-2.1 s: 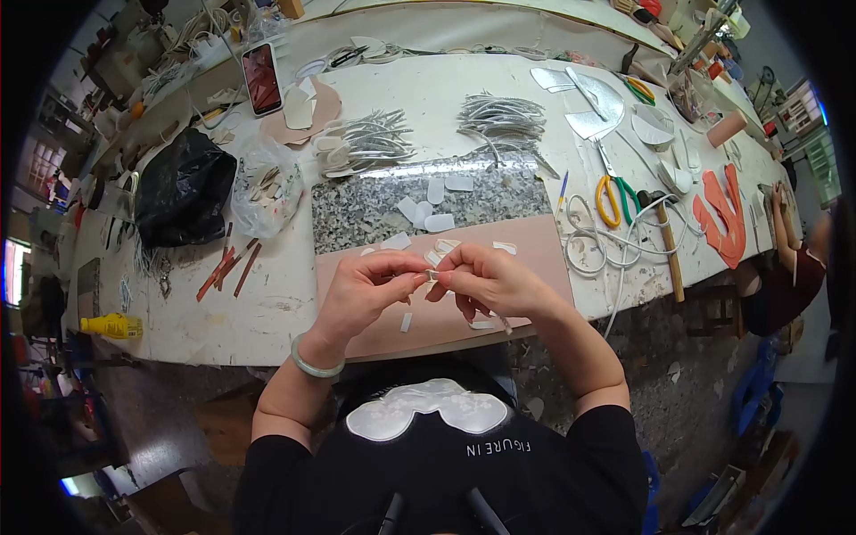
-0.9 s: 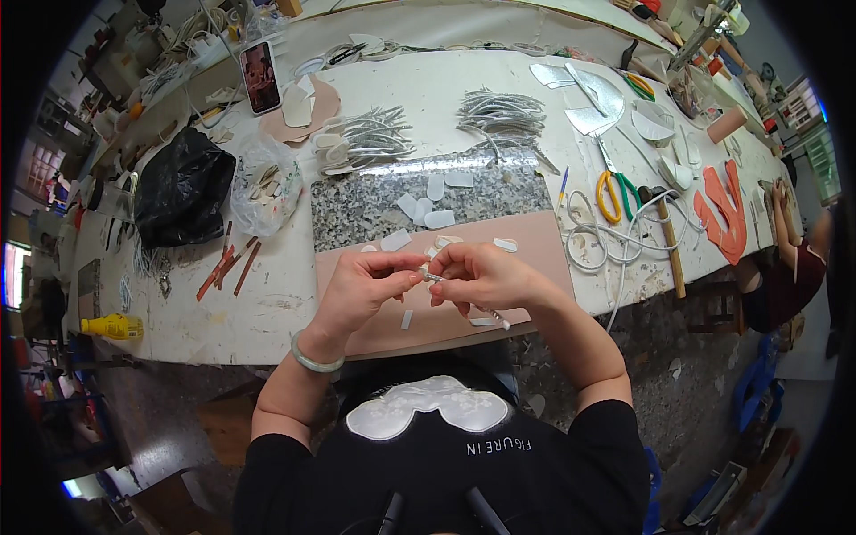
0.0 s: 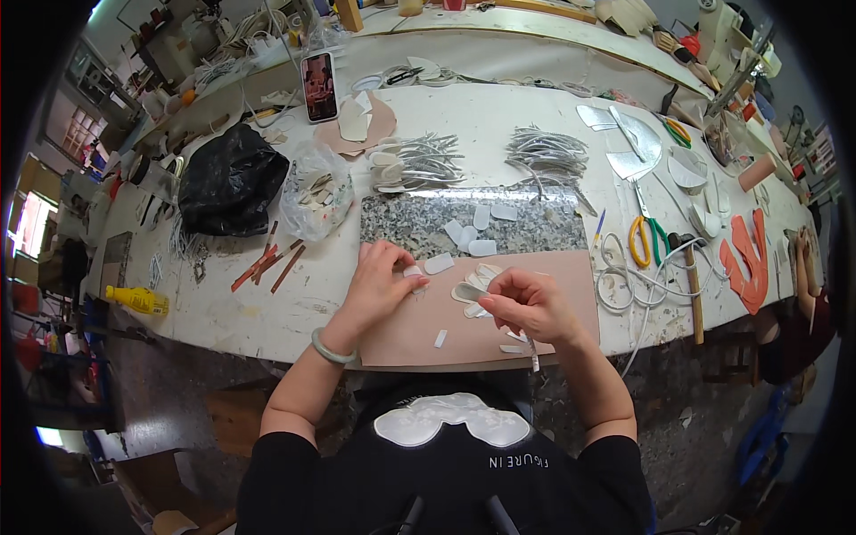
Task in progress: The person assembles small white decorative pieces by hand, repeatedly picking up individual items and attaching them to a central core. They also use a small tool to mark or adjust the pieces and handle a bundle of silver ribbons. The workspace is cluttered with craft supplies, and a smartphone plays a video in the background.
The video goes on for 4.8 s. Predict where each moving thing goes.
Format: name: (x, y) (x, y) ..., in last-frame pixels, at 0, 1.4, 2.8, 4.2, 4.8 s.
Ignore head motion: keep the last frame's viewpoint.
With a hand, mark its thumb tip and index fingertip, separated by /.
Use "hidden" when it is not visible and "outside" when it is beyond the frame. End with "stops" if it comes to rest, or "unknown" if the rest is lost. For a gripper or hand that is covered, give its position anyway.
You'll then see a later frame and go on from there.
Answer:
short silver cord: (522, 330) (480, 308) (471, 300) hidden hidden
small white rounded tab: (467, 292) (449, 313) (447, 300) hidden hidden
small white rounded tab: (412, 272) (452, 308) (451, 295) hidden hidden
small white rounded tab: (439, 263) (439, 263) (439, 263) (442, 259) (473, 275)
left hand: (420, 274)/(408, 259) (438, 298)/(459, 293) (440, 300)/(450, 294) (443, 263)/(433, 252) (488, 283)/(482, 273)
right hand: (488, 298)/(491, 300) (475, 309)/(484, 300) (463, 305)/(464, 287) (522, 166)/(522, 159) (542, 281)/(546, 269)

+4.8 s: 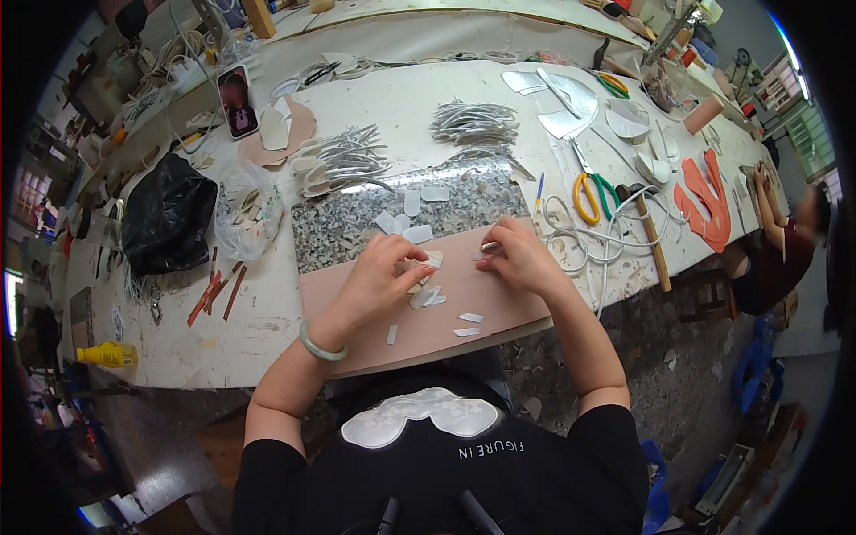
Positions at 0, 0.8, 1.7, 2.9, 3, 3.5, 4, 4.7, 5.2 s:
short silver cord: (490, 247) (450, 295) (488, 292) (425, 264) (422, 266) (454, 308) (453, 309) (454, 308) (509, 309)
small white rounded tab: (412, 265) (414, 274) (426, 297) (384, 278) (386, 273) (385, 280) (386, 279) (388, 279) (448, 267)
left hand: (428, 271)/(421, 261) (414, 282)/(420, 281) (422, 293)/(437, 303) (380, 287)/(371, 266) (380, 286)/(373, 262) (388, 289)/(390, 270) (387, 286)/(390, 270) (392, 285)/(394, 270) (381, 253)/(381, 231)
right hand: (486, 257)/(487, 244) (436, 286)/(426, 277) (439, 308)/(430, 295) (434, 271)/(419, 255) (429, 272)/(418, 260) (417, 280)/(410, 283) (416, 282)/(409, 284) (410, 286)/(411, 290) (461, 272)/(462, 278)

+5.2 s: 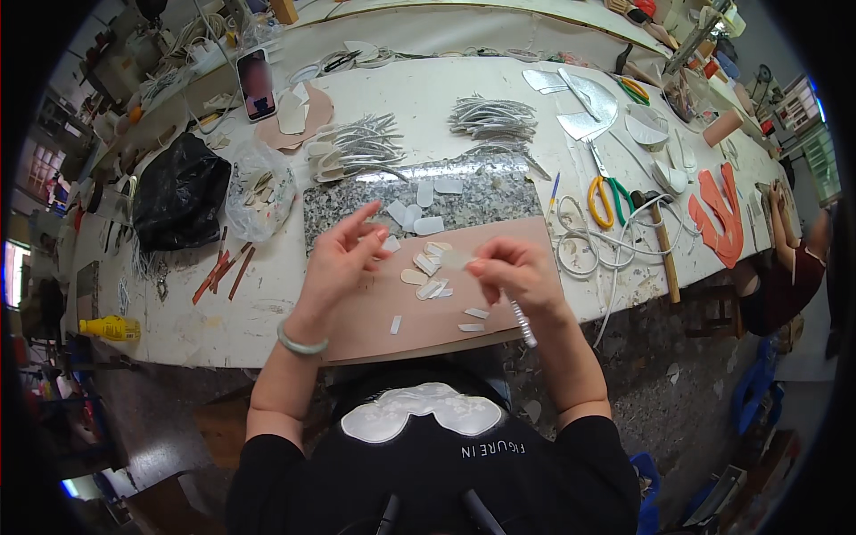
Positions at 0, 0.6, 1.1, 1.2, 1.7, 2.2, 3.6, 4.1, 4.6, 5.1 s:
short silver cord: (515, 306) (508, 274) (459, 277) (455, 273) (453, 273) (451, 273) (378, 139) hidden hidden hidden
small white rounded tab: (456, 259) (472, 234) (424, 278) (420, 276) (421, 274) (421, 272) (348, 136) hidden hidden hidden
small white rounded tab: (428, 226) (423, 222) (423, 276) (419, 274) (421, 271) (422, 270) (347, 134) hidden hidden hidden
left hand: (390, 242)/(391, 219) (425, 227)/(425, 213) (413, 251)/(427, 243) (409, 253)/(427, 246) (413, 264)/(426, 255) (419, 272)/(426, 257) (342, 210)/(336, 196) (386, 243)/(380, 231) (422, 266)/(412, 255) (402, 257)/(407, 255)
right hand: (469, 266)/(470, 271) (482, 247)/(477, 243) (451, 277)/(450, 272) (446, 278)/(450, 273) (443, 275)/(451, 274) (439, 274)/(449, 273) (362, 146)/(365, 132) (488, 131)/(485, 126) (468, 208)/(460, 198) (426, 261)/(419, 245)

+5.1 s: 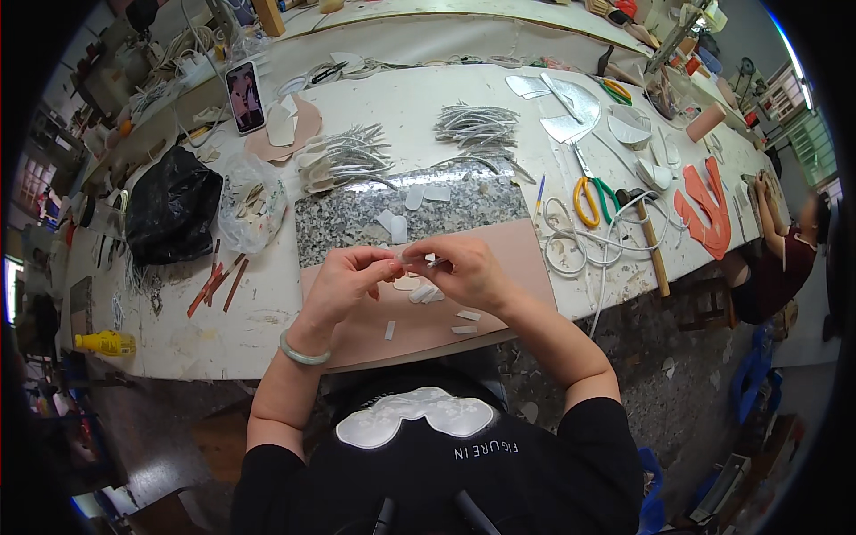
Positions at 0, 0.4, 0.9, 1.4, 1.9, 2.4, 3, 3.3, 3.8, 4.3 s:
short silver cord: (433, 261) (439, 266) (445, 272) (452, 278) (438, 270) (443, 284) (441, 288) (432, 285) (483, 289) (481, 272)
small white rounded tab: (397, 254) (406, 263) (404, 254) (411, 264) (406, 270) (411, 278) (411, 281) (409, 284) (431, 265) (444, 252)
left hand: (394, 263)/(400, 261) (398, 268)/(406, 267) (386, 254)/(396, 261) (410, 273)/(407, 245) (404, 274)/(407, 262) (409, 280)/(411, 272) (409, 287)/(411, 274) (404, 290)/(412, 277) (318, 220)/(316, 207) (406, 234)/(400, 217)
right hand: (418, 266)/(411, 251) (425, 277)/(419, 270) (458, 281)/(464, 281) (431, 284)/(430, 260) (437, 277)/(431, 265) (432, 287)/(433, 284) (427, 293)/(428, 287) (422, 303)/(426, 298) (444, 277)/(445, 275) (458, 262)/(453, 261)

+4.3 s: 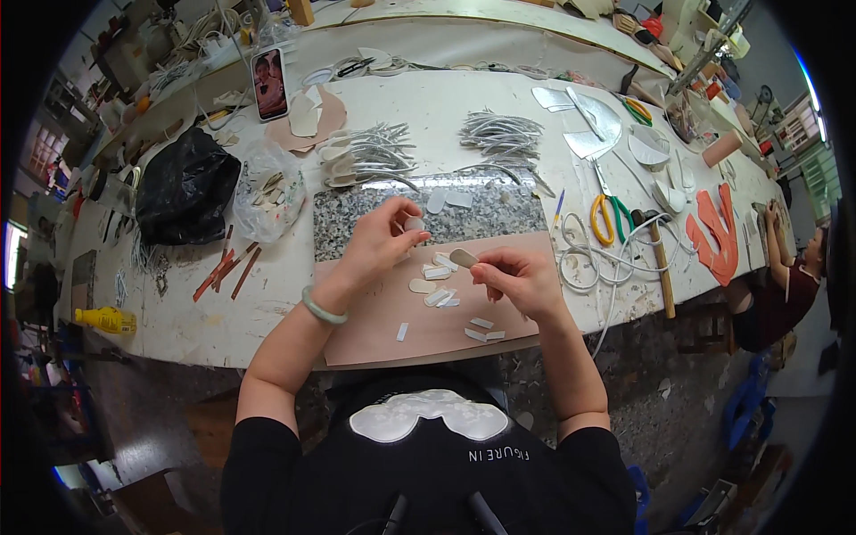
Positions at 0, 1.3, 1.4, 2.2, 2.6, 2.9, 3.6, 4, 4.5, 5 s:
bundle of silver cords with white tabs: (366, 154) (366, 154) (366, 154) (366, 154) (366, 154) (362, 163) (365, 164) (361, 171) (361, 157) (360, 160)
short silver cord: (498, 281) (447, 285) (447, 285) (444, 278) (364, 164) hidden hidden hidden hidden hidden
small white rounded tab: (463, 258) (420, 290) (420, 290) (403, 279) (335, 174) hidden hidden hidden hidden hidden
small white rounded tab: (415, 226) (421, 286) (421, 287) (403, 276) (333, 171) hidden hidden hidden hidden hidden
left hand: (426, 236)/(420, 219) (410, 282)/(422, 271) (411, 284)/(422, 271) (400, 276)/(405, 259) (348, 175)/(342, 164) (356, 184)/(330, 161) (362, 179)/(320, 135) (351, 162)/(321, 136) (313, 147)/(326, 144) (347, 193)/(344, 159)
right hand: (476, 269)/(471, 267) (445, 289)/(450, 282) (444, 288)/(449, 282) (430, 285)/(431, 271) (368, 186)/(362, 139) (377, 200)/(352, 120) (368, 199)/(359, 156) (371, 198)/(362, 167) (365, 178)/(354, 164) (367, 180)/(356, 163)

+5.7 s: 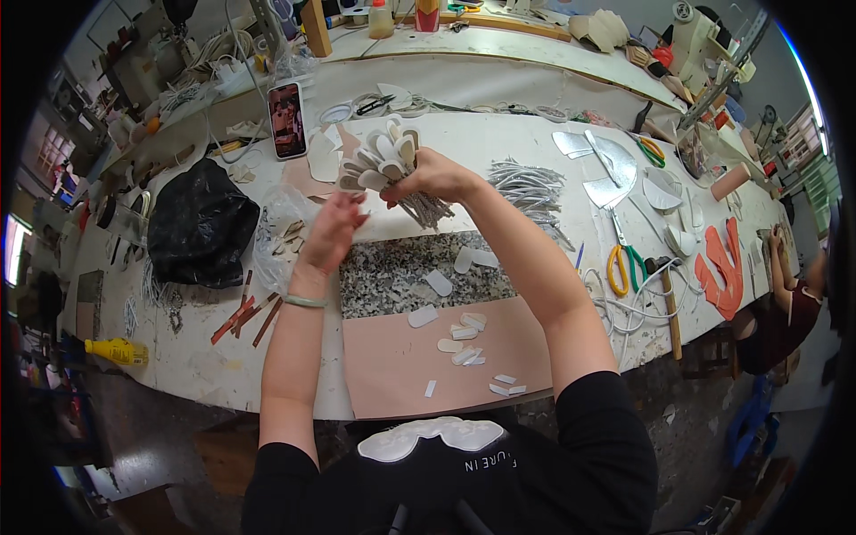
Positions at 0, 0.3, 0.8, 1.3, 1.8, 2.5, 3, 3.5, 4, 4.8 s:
bundle of silver cords with white tabs: (395, 171) (384, 207) (398, 267) (400, 292) (365, 278) (355, 279) (341, 263) (360, 297) (398, 289) (399, 293)
thin rubber band: hidden hidden hidden hidden hidden (440, 109) (443, 113) (427, 246) (438, 300) (444, 296)
left hand: (356, 208)/(360, 178) (422, 241)/(408, 198) (437, 292)/(424, 244) (408, 289)/(418, 261) (360, 273)/(374, 247) (347, 287)/(361, 257) (356, 263)/(361, 237) (382, 312)/(385, 268) (406, 315)/(402, 276) (419, 323)/(414, 280)
right hand: (390, 199)/(380, 185) (381, 234)/(372, 186) (423, 308)/(420, 197) (551, 248)/(554, 217) (530, 175)/(533, 172) (442, 107)/(443, 106) (424, 90)/(421, 92) (426, 256)/(416, 248) (429, 375)/(400, 210) (422, 378)/(417, 225)

